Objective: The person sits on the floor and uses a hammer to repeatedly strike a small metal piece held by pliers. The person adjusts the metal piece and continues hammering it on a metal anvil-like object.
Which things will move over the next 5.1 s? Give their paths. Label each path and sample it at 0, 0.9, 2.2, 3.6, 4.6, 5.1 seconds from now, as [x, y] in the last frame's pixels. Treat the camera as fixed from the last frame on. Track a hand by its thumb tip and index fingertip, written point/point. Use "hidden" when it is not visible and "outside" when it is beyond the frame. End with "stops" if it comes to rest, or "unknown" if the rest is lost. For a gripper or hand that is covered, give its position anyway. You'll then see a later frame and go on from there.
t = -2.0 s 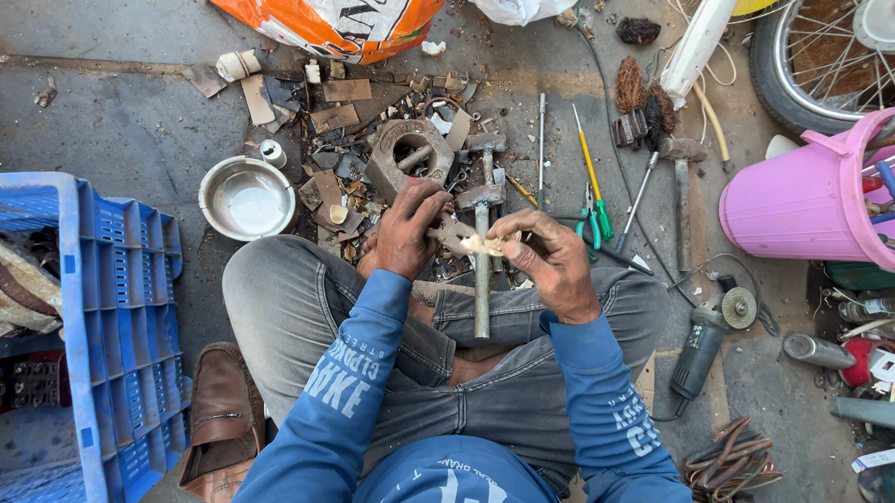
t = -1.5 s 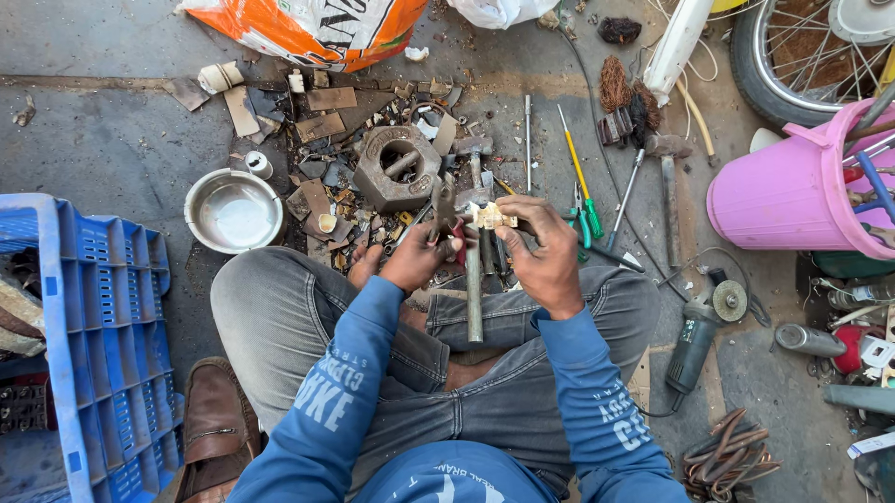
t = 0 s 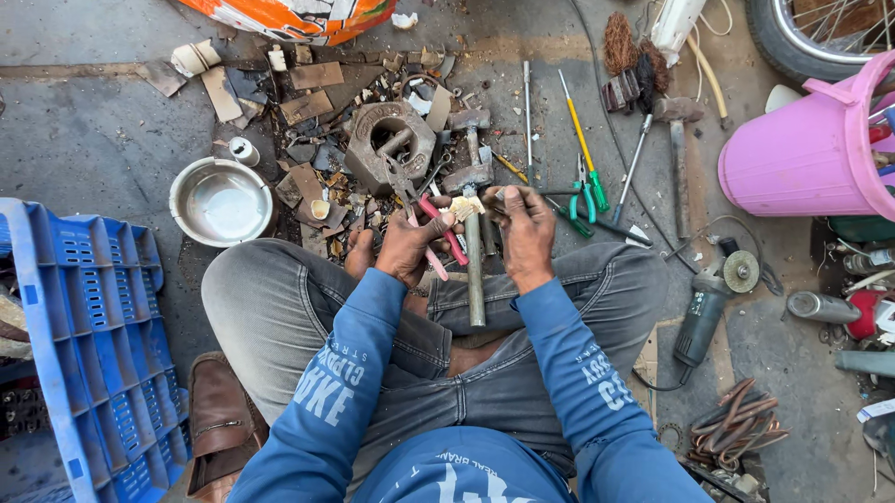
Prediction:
red-handled pliers: [418, 208] [421, 220] [393, 228] [414, 205] [442, 242] [394, 224]
small cream-coloured metal piece: [466, 207] [458, 205] [417, 210] [454, 217] [460, 178] [377, 168]
left hand: [450, 217]/[448, 203] [437, 206]/[439, 203] [398, 207]/[399, 217] [453, 231]/[444, 211] [447, 254]/[466, 241] [418, 220]/[422, 220]
right hand: [508, 190]/[502, 193] [479, 212]/[476, 202] [779, 467]/[792, 467] [474, 210]/[467, 205] [466, 186]/[470, 164] [456, 196]/[472, 182]

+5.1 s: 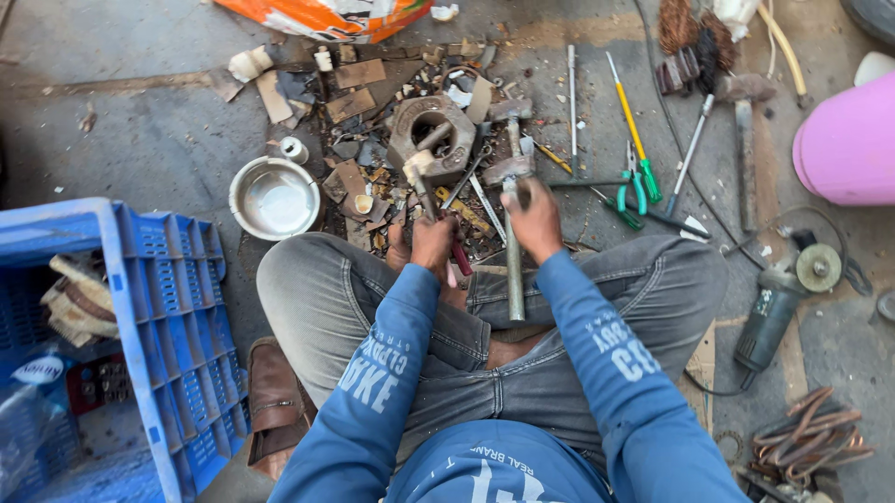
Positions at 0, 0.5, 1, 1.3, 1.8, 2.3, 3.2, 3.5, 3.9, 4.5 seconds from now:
red-handled pliers: [435, 219] [424, 210] [417, 208] [425, 209] [422, 210] [413, 213] [451, 241] [475, 246] [494, 255] [486, 250]
small cream-coloured metal piece: [418, 165] [407, 166] [409, 170] [412, 171] [406, 176] [394, 174] [480, 181] [507, 192] [532, 189] [513, 175]
hammer with steel pipe handle: [512, 235] [508, 220] [453, 181] [462, 151] [471, 166] [502, 228] [487, 227] stops
left hand: [459, 216]/[462, 216] [447, 204]/[450, 210] [452, 202]/[443, 212] [453, 207]/[443, 217] [460, 208]/[452, 229] [435, 213]/[437, 213] [453, 270]/[456, 251] [462, 291]/[491, 284] [476, 297]/[504, 279] [481, 282]/[485, 262]
right hand: [496, 191]/[513, 176] [487, 212]/[489, 213] [445, 180]/[466, 181] [471, 177]/[473, 174] [483, 188]/[486, 170] [476, 228]/[489, 235] [496, 207]/[495, 201] [527, 196]/[506, 189] [546, 182]/[536, 183] [515, 174]/[503, 174]

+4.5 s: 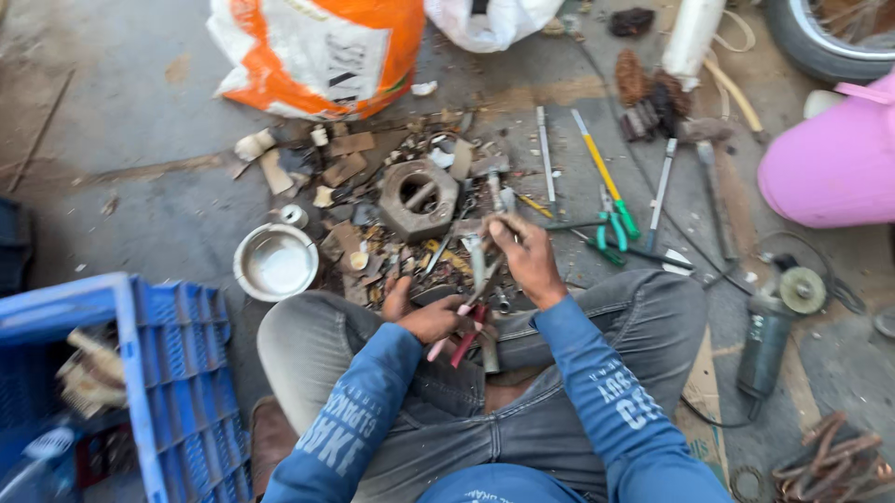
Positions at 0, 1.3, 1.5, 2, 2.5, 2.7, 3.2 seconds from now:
red-handled pliers: [478, 296] [467, 195] [495, 168] [522, 172] [548, 154] [543, 153] [538, 150]
left hand: [476, 327]/[479, 307] [473, 205]/[473, 197] [498, 175]/[495, 169] [510, 182]/[512, 186] [548, 148]/[551, 166] [541, 147]/[545, 165] [511, 152]/[520, 168]
right hand: [494, 224]/[485, 225] [531, 177]/[507, 182] [532, 182]/[495, 208] [546, 199]/[529, 209] [541, 182]/[533, 192] [538, 182]/[529, 191] [544, 177]/[531, 186]

